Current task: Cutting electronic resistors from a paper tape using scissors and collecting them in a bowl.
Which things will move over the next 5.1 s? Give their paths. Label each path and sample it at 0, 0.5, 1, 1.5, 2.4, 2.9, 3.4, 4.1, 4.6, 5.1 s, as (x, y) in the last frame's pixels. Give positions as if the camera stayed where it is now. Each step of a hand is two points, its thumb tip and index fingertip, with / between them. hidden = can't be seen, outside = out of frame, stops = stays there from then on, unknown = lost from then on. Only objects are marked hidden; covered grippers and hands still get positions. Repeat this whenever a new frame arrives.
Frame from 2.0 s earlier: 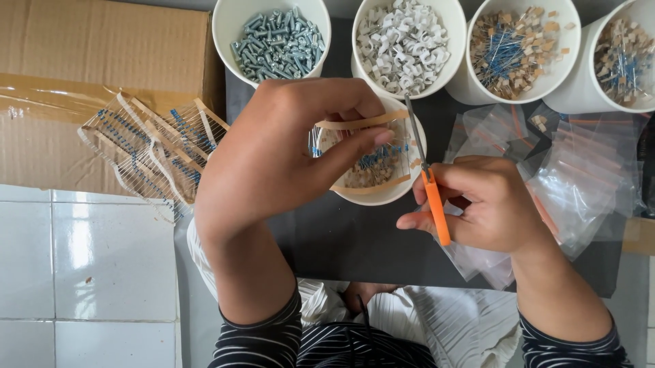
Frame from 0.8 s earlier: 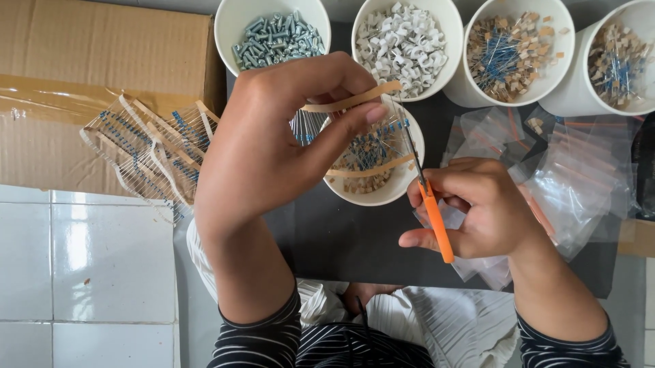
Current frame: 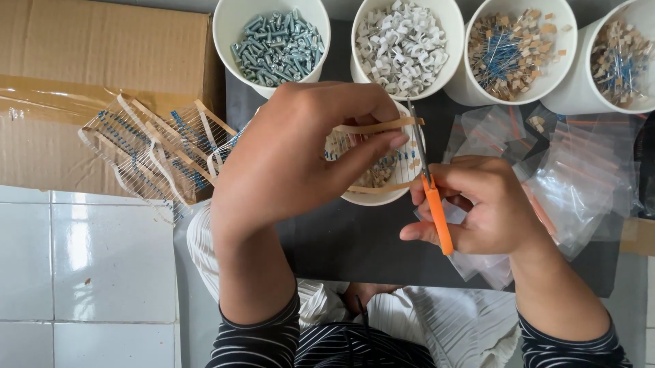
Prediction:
orange-handled scissors: (430, 186) (429, 183) (427, 181) (425, 182) (425, 180) (421, 188) (429, 186) (476, 128) (444, 113) (457, 120)
paper tape strip of blue resistors: (377, 167) (374, 166) (370, 162) (368, 164) (367, 170) (360, 175) (346, 169) (361, 163) (372, 172) (369, 169)
left hand: (402, 136)/(389, 140) (403, 136)/(386, 138) (391, 137)/(384, 134) (413, 124)/(401, 133) (407, 123)/(388, 141) (400, 132)/(389, 148) (385, 135)/(380, 141) (389, 136)/(413, 106) (396, 122)/(416, 84) (402, 128)/(413, 103)
right hand: (401, 239)/(420, 204) (402, 232)/(420, 201) (401, 233)/(420, 202) (397, 233)/(421, 205) (400, 232)/(419, 183) (417, 232)/(411, 193) (424, 256)/(439, 190) (444, 187)/(453, 145) (403, 166)/(428, 130) (406, 162)/(435, 130)

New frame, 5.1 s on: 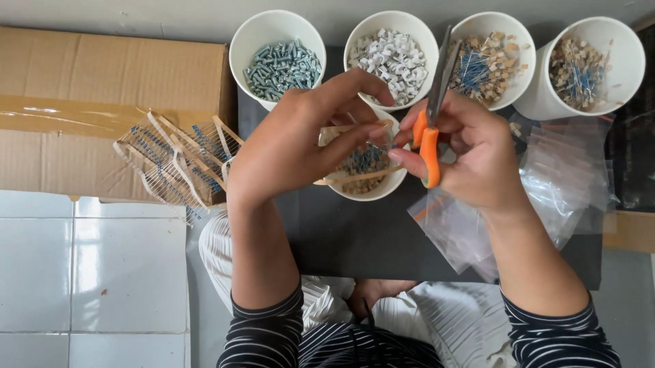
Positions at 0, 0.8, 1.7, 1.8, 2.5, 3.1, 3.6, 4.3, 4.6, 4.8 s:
orange-handled scissors: (428, 123) (424, 125) (417, 175) (416, 175) (412, 176) stops
paper tape strip of blue resistors: (356, 162) (341, 143) (318, 163) (318, 162) (316, 163) (316, 167) (315, 178) (311, 179) stops
left hand: (380, 128)/(386, 108) (371, 95)/(335, 115) (362, 114)/(348, 134) (360, 112)/(346, 132) (359, 115)/(337, 137) (360, 121)/(325, 137) (363, 133)/(348, 155) (362, 135)/(345, 155) (372, 126)/(354, 155) (371, 115)/(379, 141)
right hand: (390, 160)/(411, 131) (400, 180)/(415, 150) (410, 231)/(411, 191) (408, 231)/(409, 189) (399, 230)/(408, 189) (396, 226)/(404, 181) (397, 229)/(404, 181) (392, 219)/(418, 191) (391, 216)/(412, 189) (388, 216)/(417, 193)

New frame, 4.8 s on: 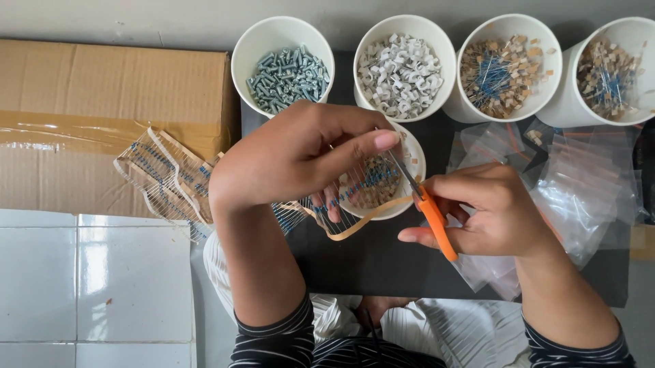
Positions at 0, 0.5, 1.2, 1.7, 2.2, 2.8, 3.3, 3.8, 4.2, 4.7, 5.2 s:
orange-handled scissors: (423, 196) (422, 196) (431, 203) (439, 206) (431, 204) (424, 197) (422, 194) (422, 199) (423, 198) (418, 192) (431, 196)
paper tape strip of blue resistors: (317, 210) (318, 207) (316, 203) (317, 195) (322, 195) (326, 204) (326, 204) (326, 203) (324, 203) (322, 200) (319, 190)
left hand: (388, 141)/(395, 166) (386, 139)/(384, 172) (372, 154)/(345, 178) (368, 144)/(345, 165) (374, 144)/(343, 172) (381, 156)/(356, 182) (386, 164)/(351, 184) (384, 154)/(360, 183) (382, 151)/(362, 180) (374, 175)/(319, 163) (369, 152)/(350, 161)
right hand: (401, 241)/(434, 216) (403, 239)/(435, 216) (422, 261)/(439, 221) (437, 266)/(436, 227) (423, 267)/(434, 223) (413, 257)/(428, 217) (408, 248)/(430, 213) (407, 249)/(430, 216) (406, 244)/(429, 214) (401, 235)/(436, 212) (424, 254)/(435, 215)

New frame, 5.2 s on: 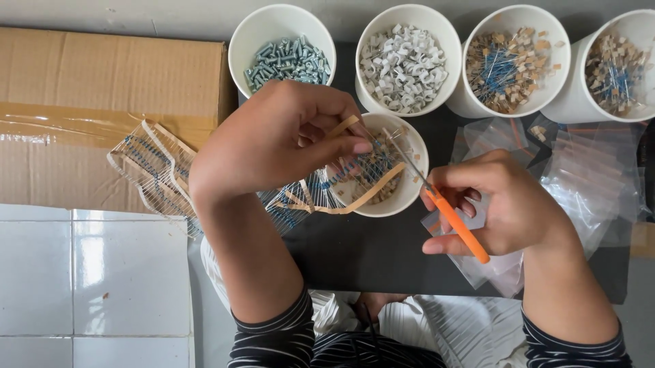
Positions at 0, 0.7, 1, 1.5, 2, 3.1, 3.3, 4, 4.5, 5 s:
orange-handled scissors: (434, 194) (429, 198) (427, 197) (425, 193) (421, 188) (424, 195) (424, 197) (428, 192) (438, 199) (431, 198)
paper tape strip of blue resistors: (319, 188) (322, 187) (322, 186) (329, 195) (329, 196) (329, 199) (328, 200) (324, 196) (321, 186) (322, 188)
left hand: (372, 149)/(352, 158) (375, 148)/(357, 156) (374, 148)/(349, 159) (386, 163)/(356, 166) (389, 164)/(352, 169) (386, 159)/(372, 180) (386, 159)/(371, 180) (374, 173)/(360, 169) (370, 148)/(372, 142) (373, 157)/(378, 143)
right hand: (426, 253)/(437, 214) (420, 258)/(443, 218) (418, 257)/(451, 220) (414, 250)/(440, 217) (406, 238)/(444, 211) (407, 239)/(441, 213) (407, 238)/(435, 212) (411, 235)/(443, 207) (432, 260)/(449, 219) (427, 263)/(449, 225)

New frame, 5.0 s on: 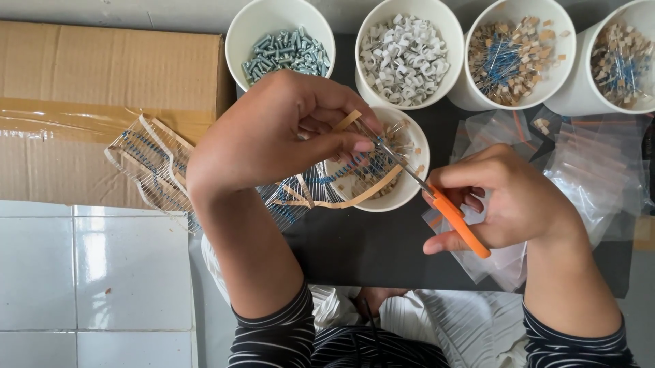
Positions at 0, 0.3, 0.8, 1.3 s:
left hand: (372, 150)/(378, 136) (371, 148)/(378, 133) (373, 154)/(381, 144) (387, 160)/(391, 152)
right hand: (427, 257)/(450, 219) (426, 254)/(446, 212) (418, 250)/(456, 213) (411, 242)/(434, 202)

